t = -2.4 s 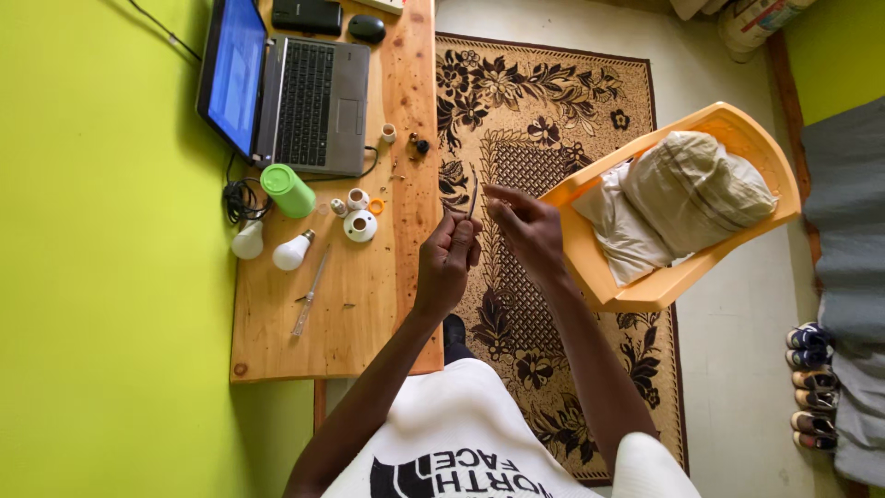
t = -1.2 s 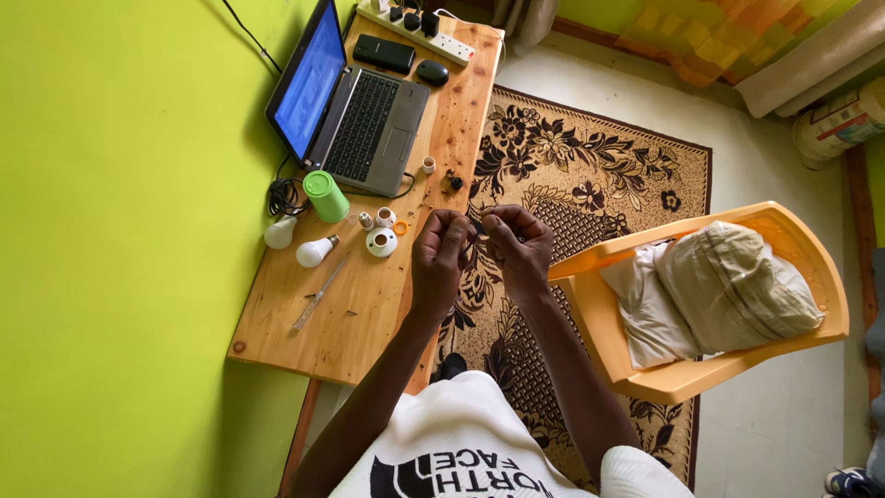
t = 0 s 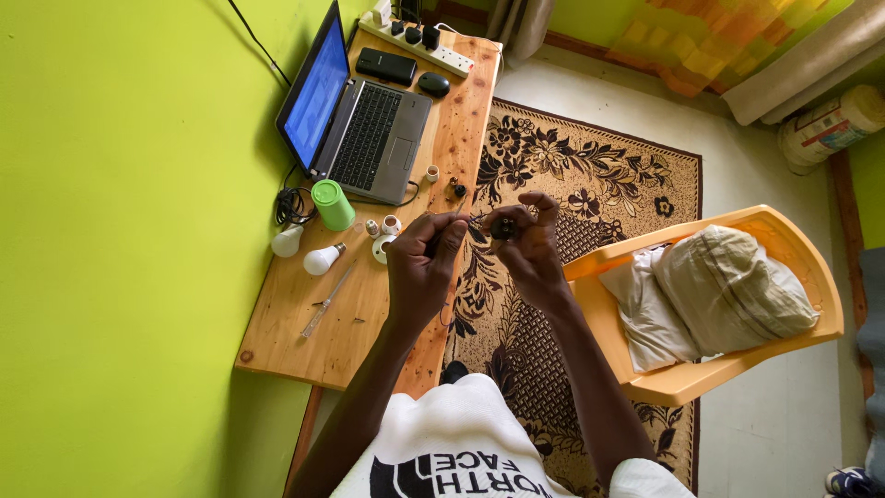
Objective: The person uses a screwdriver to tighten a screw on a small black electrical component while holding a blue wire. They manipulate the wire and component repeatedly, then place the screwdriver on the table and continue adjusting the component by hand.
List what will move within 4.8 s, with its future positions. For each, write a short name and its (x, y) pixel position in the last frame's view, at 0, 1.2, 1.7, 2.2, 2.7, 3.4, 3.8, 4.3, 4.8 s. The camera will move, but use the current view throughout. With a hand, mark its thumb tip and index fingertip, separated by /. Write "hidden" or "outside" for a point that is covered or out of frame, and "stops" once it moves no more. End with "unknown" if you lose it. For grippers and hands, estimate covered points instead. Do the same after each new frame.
small black electrical component: (503, 227) (488, 225) (487, 230) (486, 232) (485, 238) (482, 241) (476, 250) (465, 270) (456, 270)
short thin wire: (460, 221) (463, 236) (464, 234) (444, 290) (444, 293) (445, 293) (444, 286) hidden hidden
left hand: (462, 224)/(464, 221) (476, 234)/(471, 228) (472, 230)/(467, 229) (463, 234)/(466, 236) (467, 238)/(470, 231) (466, 238)/(465, 238) (462, 243)/(465, 233) (456, 259)/(461, 240) (451, 262)/(457, 255)
right hand: (498, 245)/(521, 203) (483, 239)/(498, 221) (480, 244)/(483, 222) (482, 246)/(484, 221) (483, 252)/(481, 225) (480, 252)/(477, 228) (476, 266)/(477, 236) (467, 283)/(468, 261) (459, 284)/(459, 260)

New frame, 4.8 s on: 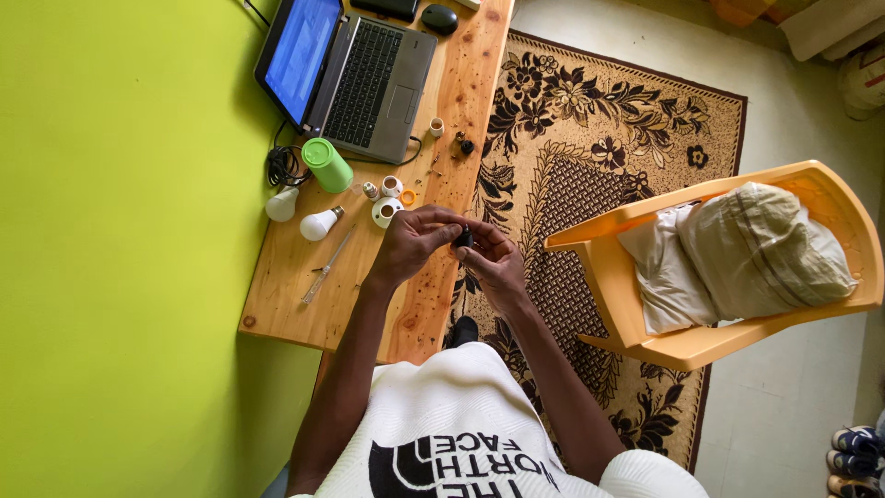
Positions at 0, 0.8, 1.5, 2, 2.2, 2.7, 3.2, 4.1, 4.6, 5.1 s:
clear-handled screwdriver: (326, 268) (326, 268) (380, 255) (474, 241) (475, 239) (466, 231) (485, 231) (479, 238) (473, 231) (472, 230)
small black electrical component: (462, 237) (478, 216) (493, 203) (500, 198) (502, 198) (508, 198) (511, 200) (507, 204) (510, 201) (512, 194)
left hand: (456, 229)/(463, 221) (317, 289)/(309, 280) (368, 281)/(363, 256) (450, 271)/(450, 238) (447, 267)/(448, 240) (429, 244)/(447, 245) (460, 250)/(459, 231) (457, 249)/(456, 252) (452, 236)/(458, 236) (449, 236)/(457, 237)
right hand: (464, 252)/(466, 225) (475, 231)/(483, 209) (488, 217)/(498, 200) (498, 215)/(508, 194) (499, 214)/(510, 192) (500, 210)/(509, 193) (505, 212)/(514, 197) (502, 216)/(510, 204) (504, 214)/(510, 201) (509, 205)/(514, 193)

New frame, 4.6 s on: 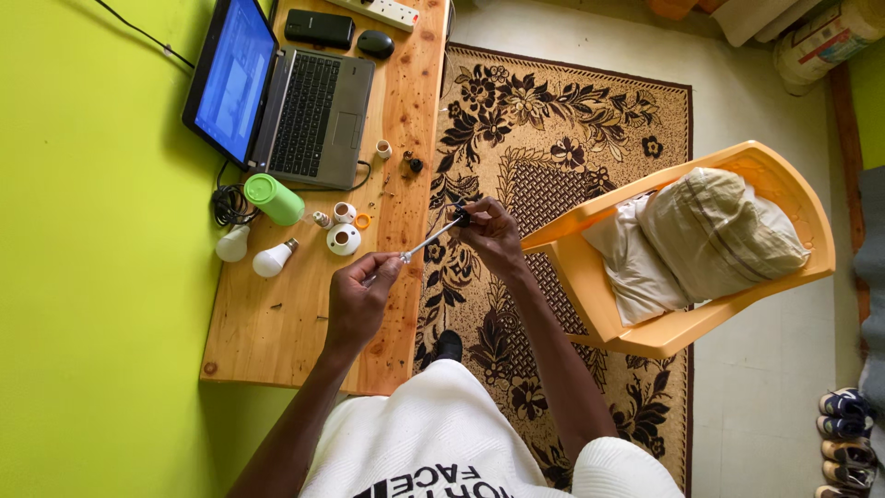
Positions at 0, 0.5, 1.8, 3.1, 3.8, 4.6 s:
left hand: (399, 259)/(407, 258) (396, 260)/(407, 259) (411, 275)/(408, 260) (407, 264)/(398, 275) (408, 269)/(404, 261) (412, 265)/(407, 245)

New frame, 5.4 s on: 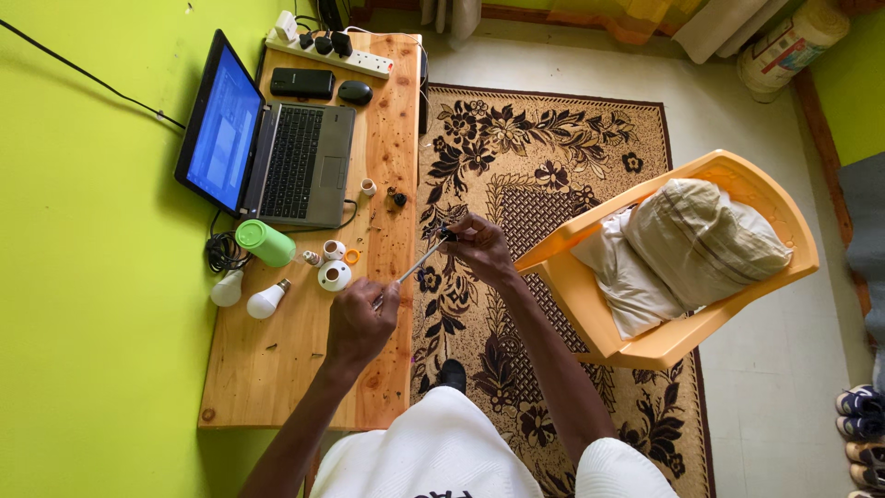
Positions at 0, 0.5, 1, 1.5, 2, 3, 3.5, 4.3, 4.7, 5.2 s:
clear-handled screwdriver: (400, 279) (401, 282) (399, 283) (404, 293) (403, 292) (411, 294) (419, 282) (417, 290) (421, 298) (425, 287)
left hand: (396, 287)/(389, 300) (399, 294)/(390, 278) (395, 292)/(393, 279) (401, 297)/(417, 308) (404, 304)/(402, 284) (404, 302)/(418, 302) (411, 312)/(413, 284) (409, 313)/(407, 291) (411, 307)/(428, 303) (409, 320)/(413, 284)
right hand: (445, 245)/(449, 237) (446, 243)/(449, 235) (444, 246)/(448, 239) (446, 249)/(449, 239) (444, 253)/(448, 245) (447, 252)/(449, 246) (445, 253)/(451, 248) (444, 264)/(450, 257) stops

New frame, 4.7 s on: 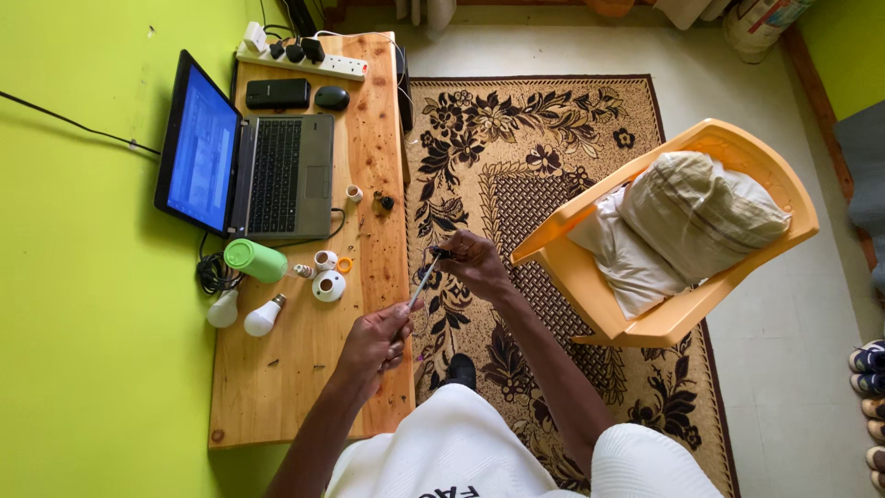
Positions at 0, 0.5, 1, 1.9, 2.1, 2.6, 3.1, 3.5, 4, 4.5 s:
clear-handled screwdriver: (412, 302) (416, 290) (396, 267) (435, 250) (438, 258) (443, 260) (447, 261) (456, 257) (449, 257) (421, 247)
small black electrical component: (440, 252) (441, 250) (453, 243) (469, 265) (467, 265) (467, 260) (464, 262) (462, 267) (461, 270) (456, 278)
left hand: (403, 311)/(420, 306) (402, 325)/(402, 288) (398, 283)/(395, 280) (450, 264)/(447, 254) (449, 266)/(446, 252) (450, 268)/(449, 257) (447, 273)/(449, 261) (448, 277)/(444, 264) (448, 275)/(443, 266) (436, 259)/(437, 254)
right hand: (437, 263)/(443, 255) (436, 262)/(443, 255) (454, 254)/(454, 236) (488, 251)/(463, 257) (485, 251)/(465, 256) (486, 248)/(464, 253) (484, 249)/(463, 253) (478, 251)/(460, 253) (472, 251)/(457, 257) (466, 251)/(457, 261)

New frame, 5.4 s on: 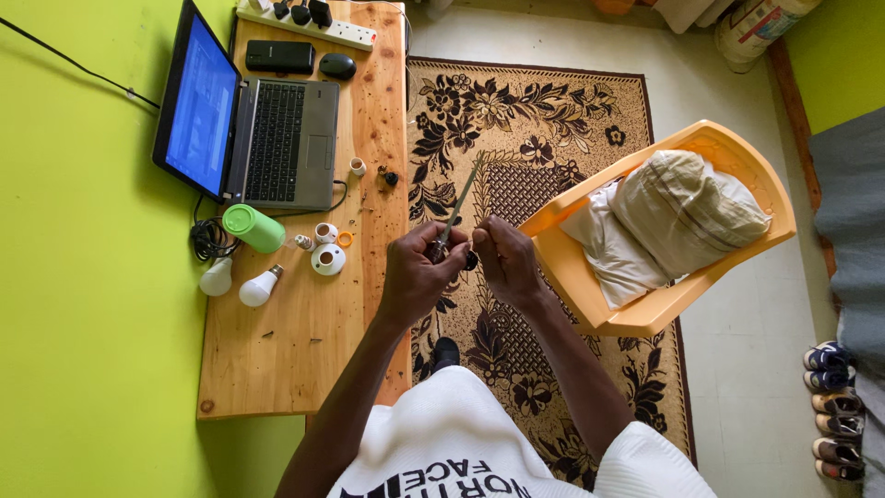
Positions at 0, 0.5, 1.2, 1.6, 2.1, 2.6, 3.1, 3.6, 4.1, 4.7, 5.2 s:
clear-handled screwdriver: (452, 220) (453, 216) (451, 219) (460, 230) (464, 231) (452, 222) (434, 209) (432, 216) (462, 235) (468, 236) (469, 236)
small black electrical component: (469, 260) (468, 259) (466, 258) (476, 263) (485, 251) (473, 259) (460, 247) (467, 236) (473, 240) stops
left hand: (465, 245)/(463, 241) (465, 245)/(467, 242) (464, 246)/(467, 244) (474, 255)/(475, 252) (474, 252)/(473, 247) (466, 246)/(467, 246) (450, 233)/(458, 224) (448, 228)/(444, 219) (461, 250)/(459, 231) (453, 255)/(455, 240) (452, 256)/(453, 241)
right hand: (476, 232)/(482, 245) (481, 240)/(483, 232) (484, 242)/(486, 237) (490, 239)/(491, 240) (505, 225)/(506, 248) (483, 237)/(489, 238) (458, 269)/(472, 230) (468, 252)/(471, 223) stops

